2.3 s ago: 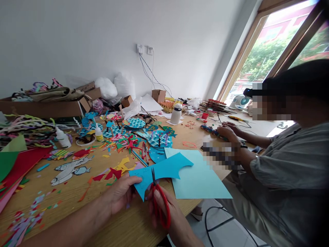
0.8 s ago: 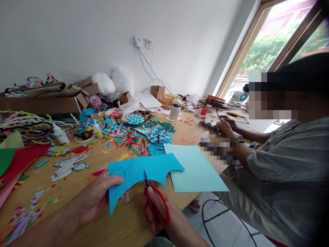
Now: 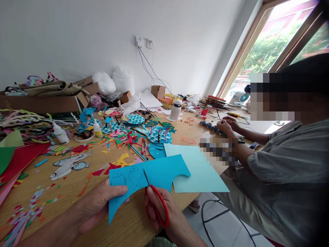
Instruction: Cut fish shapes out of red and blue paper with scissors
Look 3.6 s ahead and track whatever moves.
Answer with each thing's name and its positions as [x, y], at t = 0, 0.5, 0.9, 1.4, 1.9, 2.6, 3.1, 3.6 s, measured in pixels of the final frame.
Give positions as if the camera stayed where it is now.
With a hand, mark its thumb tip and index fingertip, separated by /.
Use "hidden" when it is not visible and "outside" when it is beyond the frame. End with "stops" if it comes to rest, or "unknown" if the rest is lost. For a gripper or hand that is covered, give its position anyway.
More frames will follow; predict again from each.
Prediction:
red-handled scissors: [155, 199] [154, 199] [154, 197] [153, 198] [154, 198] [152, 193] [162, 197] [174, 194]
pointed blue paper with fish outline: [139, 176] [137, 177] [133, 178] [129, 181] [129, 184] [127, 185] [126, 183] [132, 191]
left hand: [133, 186]/[134, 180] [130, 187]/[129, 183] [130, 188]/[124, 187] [131, 188]/[127, 185] [132, 192]/[133, 188] [129, 190]/[131, 189] [121, 186]/[124, 165] [147, 177]/[154, 168]
right hand: [149, 185]/[145, 206] [148, 184]/[140, 205] [150, 180]/[139, 204] [147, 184]/[142, 208] [146, 185]/[144, 208] [145, 182]/[145, 202] [149, 194]/[157, 201] [167, 194]/[174, 201]

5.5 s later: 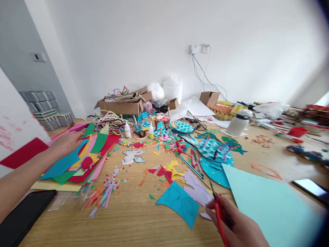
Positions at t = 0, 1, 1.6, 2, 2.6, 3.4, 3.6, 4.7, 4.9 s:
red-handled scissors: [218, 213] [193, 202] [194, 204] [195, 204] [236, 192] [207, 214] [189, 213] [186, 204] [187, 203]
pointed blue paper with fish outline: [179, 202] [175, 198] [177, 198] [176, 198] [176, 160] [170, 155] [171, 156] [172, 160] [174, 164]
large plain blue paper offcut: [64, 162] [93, 158] stops
left hand: [92, 140]/[91, 142] [170, 200]/[174, 183] [176, 182]/[174, 176] [182, 186]/[176, 179] [179, 158]/[178, 151] [176, 163]/[172, 167] [178, 164]/[173, 168] [180, 168]/[174, 173] [183, 173]/[177, 179]
right hand: [206, 210]/[210, 212] [199, 217]/[193, 197] [198, 218]/[193, 199] [199, 219]/[193, 202] [215, 189]/[217, 186] [193, 196]/[195, 211] [180, 200]/[183, 216] [178, 186]/[179, 204] [180, 185]/[177, 202]

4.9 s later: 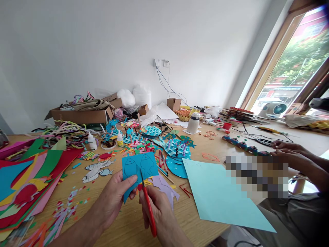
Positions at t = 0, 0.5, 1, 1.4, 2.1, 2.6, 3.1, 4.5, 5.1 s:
red-handled scissors: [148, 203] [155, 202] [155, 204] [151, 207] [153, 214] [152, 217] [151, 226] [148, 225] [149, 221]
pointed blue paper with fish outline: [138, 168] [141, 171] [141, 173] [138, 177] [138, 186] [136, 189] [133, 190] [131, 207] [126, 211]
small squarish blue paper with fish outline: hidden hidden hidden hidden hidden hidden hidden [148, 190] [149, 198]
left hand: [141, 175]/[136, 182] [143, 178]/[137, 186] [140, 175]/[140, 179] [139, 177]/[141, 175] [140, 185]/[142, 185] [137, 187]/[130, 194] [133, 187]/[128, 192] [134, 197]/[142, 195] [129, 201]/[128, 206]
right hand: [140, 187]/[140, 205] [139, 189]/[140, 206] [142, 192]/[145, 209] [140, 194]/[144, 213] [140, 197]/[144, 218] [141, 197]/[140, 220] [141, 209]/[142, 234] [138, 204]/[137, 225] [142, 204]/[146, 224]

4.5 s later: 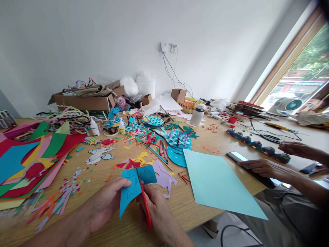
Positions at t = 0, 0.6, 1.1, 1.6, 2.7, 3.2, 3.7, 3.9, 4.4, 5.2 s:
red-handled scissors: [145, 202] [147, 199] [181, 179] stops
pointed blue paper with fish outline: [130, 187] [125, 190] [129, 192] [126, 176] stops
small squarish blue paper with fish outline: [147, 174] [148, 181] [148, 181] [148, 181] [138, 182] [130, 185] [135, 193] [135, 192] [137, 193] [139, 188]
clear pen with black tip: hidden hidden hidden hidden hidden hidden hidden hidden [161, 148] [143, 173]
left hand: [134, 180]/[142, 179] [129, 183]/[128, 187] [134, 190]/[133, 174] [129, 183]/[135, 173] [142, 185]/[146, 173] [128, 188]/[130, 184] [128, 199]/[135, 195] [131, 200]/[133, 197] [130, 199]/[133, 195] [133, 181]/[138, 177]
right hand: [137, 186]/[136, 204] [141, 186]/[144, 203] [182, 178]/[186, 184] [167, 182]/[164, 176] [145, 184]/[138, 176] [164, 149]/[163, 151] [163, 152]/[165, 152] [162, 153]/[164, 150] [164, 154]/[163, 152] [157, 189]/[158, 189]

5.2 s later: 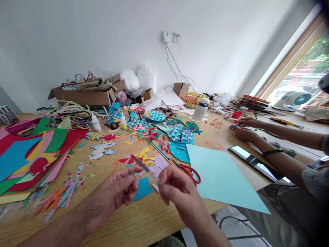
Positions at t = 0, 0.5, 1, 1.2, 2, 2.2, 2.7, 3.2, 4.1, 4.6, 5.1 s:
clear pen with black tip: [147, 169] [152, 207] [162, 202] [171, 204] [162, 210] [161, 210] [159, 209] [158, 209] [160, 211] [161, 212] [170, 215]
left hand: [136, 176]/[141, 173] [140, 182]/[137, 195] [125, 201]/[139, 196] [127, 208]/[140, 200] [131, 204]/[143, 199] stops
right hand: [161, 184]/[162, 184] [137, 216]/[138, 204] [154, 195]/[149, 196] [157, 193]/[156, 200] [150, 198]/[147, 197] [149, 198]/[146, 198] [148, 197]/[144, 198] [147, 198]/[144, 198] [150, 199]/[146, 199] [151, 199]/[148, 199] [158, 197]/[154, 197]

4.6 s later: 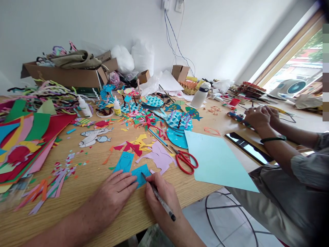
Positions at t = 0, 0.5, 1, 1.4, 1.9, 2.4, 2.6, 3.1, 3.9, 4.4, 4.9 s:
clear pen with black tip: [159, 197] [168, 200] [185, 190] [183, 179] [187, 178] [175, 189] [175, 191] [181, 186] [170, 189] [169, 191] [173, 188]
left hand: [126, 191]/[140, 185] [126, 191]/[139, 185] [124, 185]/[133, 178] [124, 182]/[128, 184] [133, 188]/[139, 192] [134, 187]/[139, 185] [134, 186]/[139, 185] [131, 186]/[138, 186] [127, 190]/[139, 190] [126, 191]/[139, 189] [130, 192]/[140, 190]
right hand: [149, 185]/[145, 186] [156, 184]/[153, 183] [179, 177]/[172, 171] [176, 166]/[169, 159] [169, 166]/[168, 172] [160, 175]/[157, 179] [159, 177]/[156, 179] [164, 176]/[164, 176] [155, 185]/[154, 188] [156, 186]/[153, 189] [157, 185]/[156, 185]

